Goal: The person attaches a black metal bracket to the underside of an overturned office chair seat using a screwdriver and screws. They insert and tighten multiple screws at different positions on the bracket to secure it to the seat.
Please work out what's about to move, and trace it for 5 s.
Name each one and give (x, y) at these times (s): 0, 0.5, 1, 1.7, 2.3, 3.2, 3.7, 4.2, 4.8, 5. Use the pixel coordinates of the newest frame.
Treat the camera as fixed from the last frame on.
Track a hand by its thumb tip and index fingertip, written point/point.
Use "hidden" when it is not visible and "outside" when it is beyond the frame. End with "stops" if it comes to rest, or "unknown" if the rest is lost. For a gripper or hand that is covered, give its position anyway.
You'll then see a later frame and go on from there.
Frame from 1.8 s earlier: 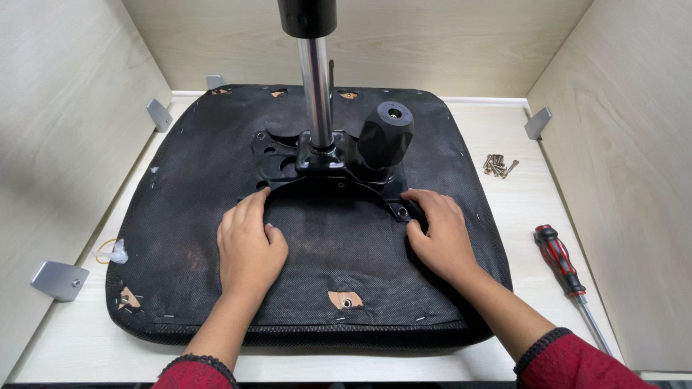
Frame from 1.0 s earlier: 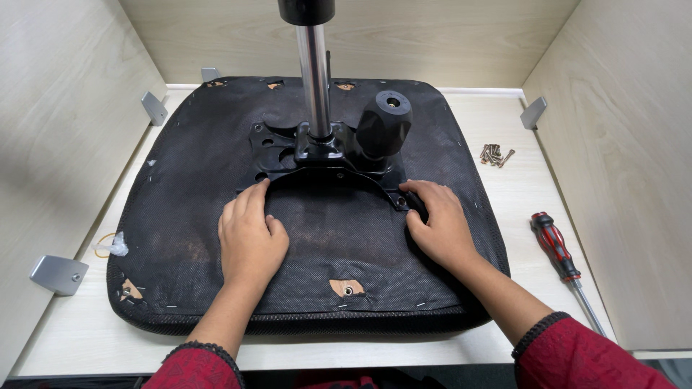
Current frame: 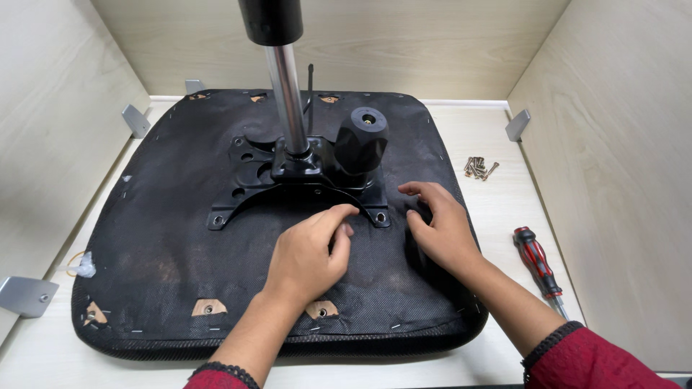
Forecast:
metal screw: hidden hidden hidden (483, 184) (475, 175) (388, 218) (382, 219) (382, 220) (388, 222) (389, 222)
left hand: (342, 228)/(354, 212) (418, 211)/(437, 188) (415, 196)/(429, 177) (414, 198)/(424, 182) (367, 205)/(370, 185) (368, 233)/(375, 218) (366, 233)/(373, 218) (367, 235)/(374, 220) (385, 226)/(382, 219) (386, 225)/(382, 220)
right hand: (411, 212)/(404, 188) (458, 188)/(447, 173) (494, 184)/(496, 175) (486, 187)/(488, 186) (482, 176)/(481, 173) (395, 213)/(393, 215) (386, 215)/(386, 217) (387, 220)/(387, 217) (404, 210)/(402, 207) (439, 199)/(437, 197)

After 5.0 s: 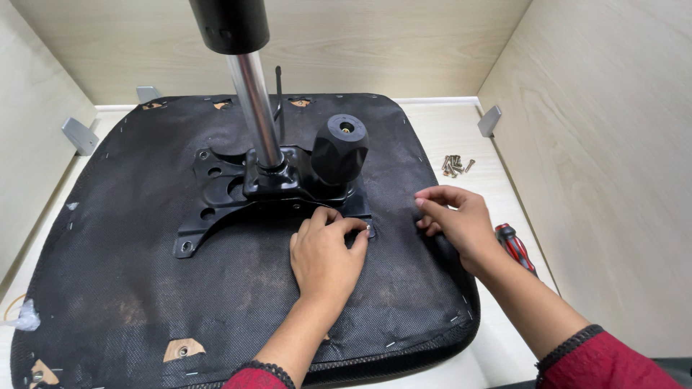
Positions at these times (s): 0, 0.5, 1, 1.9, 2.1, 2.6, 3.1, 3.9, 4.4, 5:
red and black screwdriver: (526, 266) (525, 286) (522, 277) (453, 186) (433, 168) (432, 156) (428, 164) (430, 167) (440, 171) (431, 182)
left hand: (366, 233)/(362, 228) (345, 226)/(343, 209) (341, 230)/(341, 211) (348, 236)/(354, 222) (348, 242)/(353, 227) (351, 248)/(354, 226) (353, 248)/(360, 229) stops
right hand: (418, 202)/(416, 200) (505, 237)/(511, 217) (495, 236)/(507, 212) (472, 123)/(467, 124) (462, 113)/(464, 104) (477, 105)/(488, 102) (473, 118)/(484, 112) (474, 125)/(498, 112) (493, 128)/(521, 120) (476, 139)/(503, 125)

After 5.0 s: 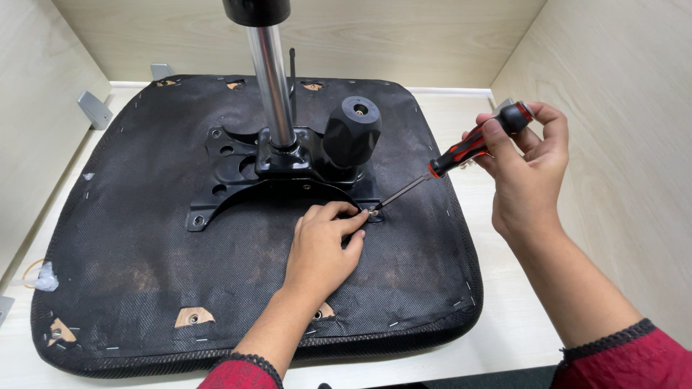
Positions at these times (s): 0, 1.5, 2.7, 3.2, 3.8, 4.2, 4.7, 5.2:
red and black screwdriver: (444, 163) (380, 154) (384, 151) (389, 148) (381, 149) (382, 155) (387, 158) (388, 159)
left hand: (361, 232)/(367, 215) (387, 142)/(386, 119) (403, 160)/(378, 129) (397, 159)/(385, 132) (391, 162)/(380, 136) (391, 166)/(379, 148) (400, 170)/(381, 146) (388, 173)/(379, 134)
right hand: (492, 123)/(519, 110) (370, 130)/(380, 70) (387, 140)/(378, 87) (384, 146)/(386, 80) (384, 163)/(380, 86) (373, 167)/(384, 105) (376, 154)/(390, 108) (385, 157)/(394, 107)

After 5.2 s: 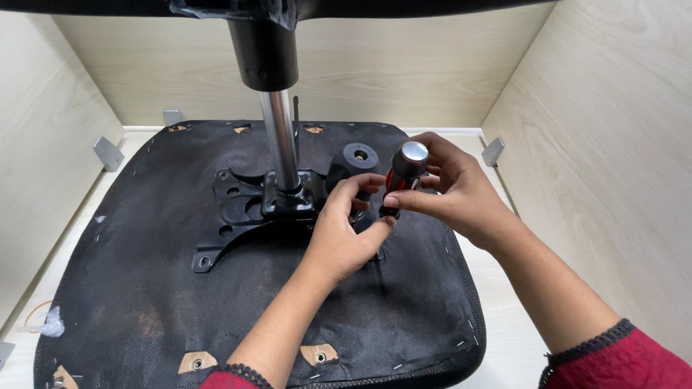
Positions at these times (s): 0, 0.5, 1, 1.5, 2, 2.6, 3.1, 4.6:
left hand: (392, 218)/(382, 182) (392, 218)/(382, 199) (403, 218)/(391, 192) (351, 212)/(368, 194) (352, 248)/(353, 227) (354, 263)/(361, 240) stops
right hand: (388, 204)/(395, 158) (395, 209)/(385, 159) (397, 211)/(392, 151) (383, 203)/(397, 163) (390, 199)/(384, 148) (398, 163)/(390, 123) (398, 167)/(392, 129) (384, 180)/(403, 159)

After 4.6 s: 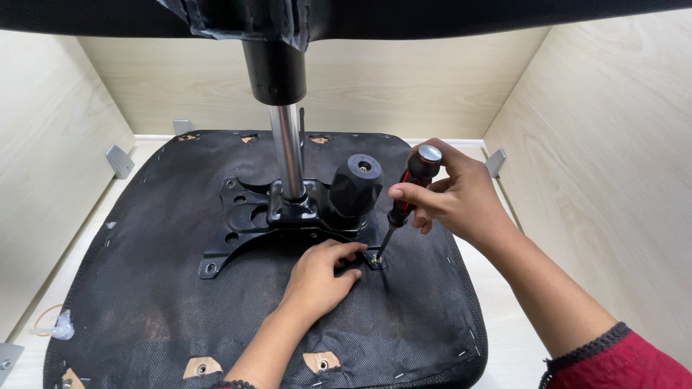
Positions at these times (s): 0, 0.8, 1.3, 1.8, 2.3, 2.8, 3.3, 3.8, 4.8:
red and black screwdriver: (398, 215) (410, 215) (433, 218) (490, 197) (495, 227) (474, 255) stops
metal screw: hidden hidden hidden hidden hidden hidden hidden (474, 216) (442, 215)
left hand: (360, 275)/(365, 246) (363, 276)/(371, 251) (369, 280)/(375, 253) (371, 262)/(376, 252) (354, 238)/(357, 232) (379, 236)/(382, 235) (390, 223)/(394, 217) (402, 226)/(404, 216) (376, 242)/(379, 233)
right hand: (389, 190)/(407, 169) (406, 181)/(434, 173) (453, 171)/(454, 188) (546, 199)/(533, 191) (502, 253)/(504, 241) (480, 285)/(484, 278) (482, 223)/(484, 214) (477, 222)/(472, 215) (447, 217)/(443, 216)

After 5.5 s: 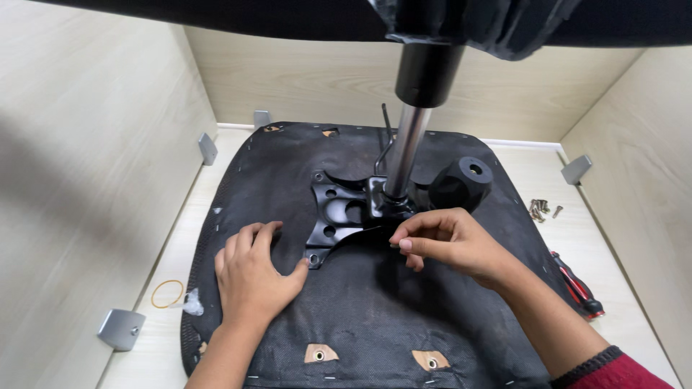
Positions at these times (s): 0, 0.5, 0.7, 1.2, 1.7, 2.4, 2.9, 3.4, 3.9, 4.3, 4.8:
metal screw: (394, 244) (324, 242) (316, 243) (305, 248) (304, 252) (305, 257) (305, 258) (301, 259) (308, 258) stops
left hand: (302, 263)/(276, 228) (317, 275)/(294, 237) (314, 275)/(297, 240) (311, 274)/(297, 243) (305, 268)/(298, 244) (303, 269)/(299, 257) (305, 268)/(300, 257) (310, 268)/(299, 255) (312, 270)/(302, 259) (318, 277)/(307, 259) (340, 245)/(329, 229)
right hand: (402, 245)/(395, 244) (328, 240)/(323, 236) (320, 242)/(319, 239) (310, 247)/(307, 243) (307, 246)/(307, 244) (306, 251)/(310, 246) (307, 260)/(308, 255) (303, 260)/(308, 253) (316, 261)/(308, 247) (361, 251)/(350, 238) (469, 235)/(459, 222)

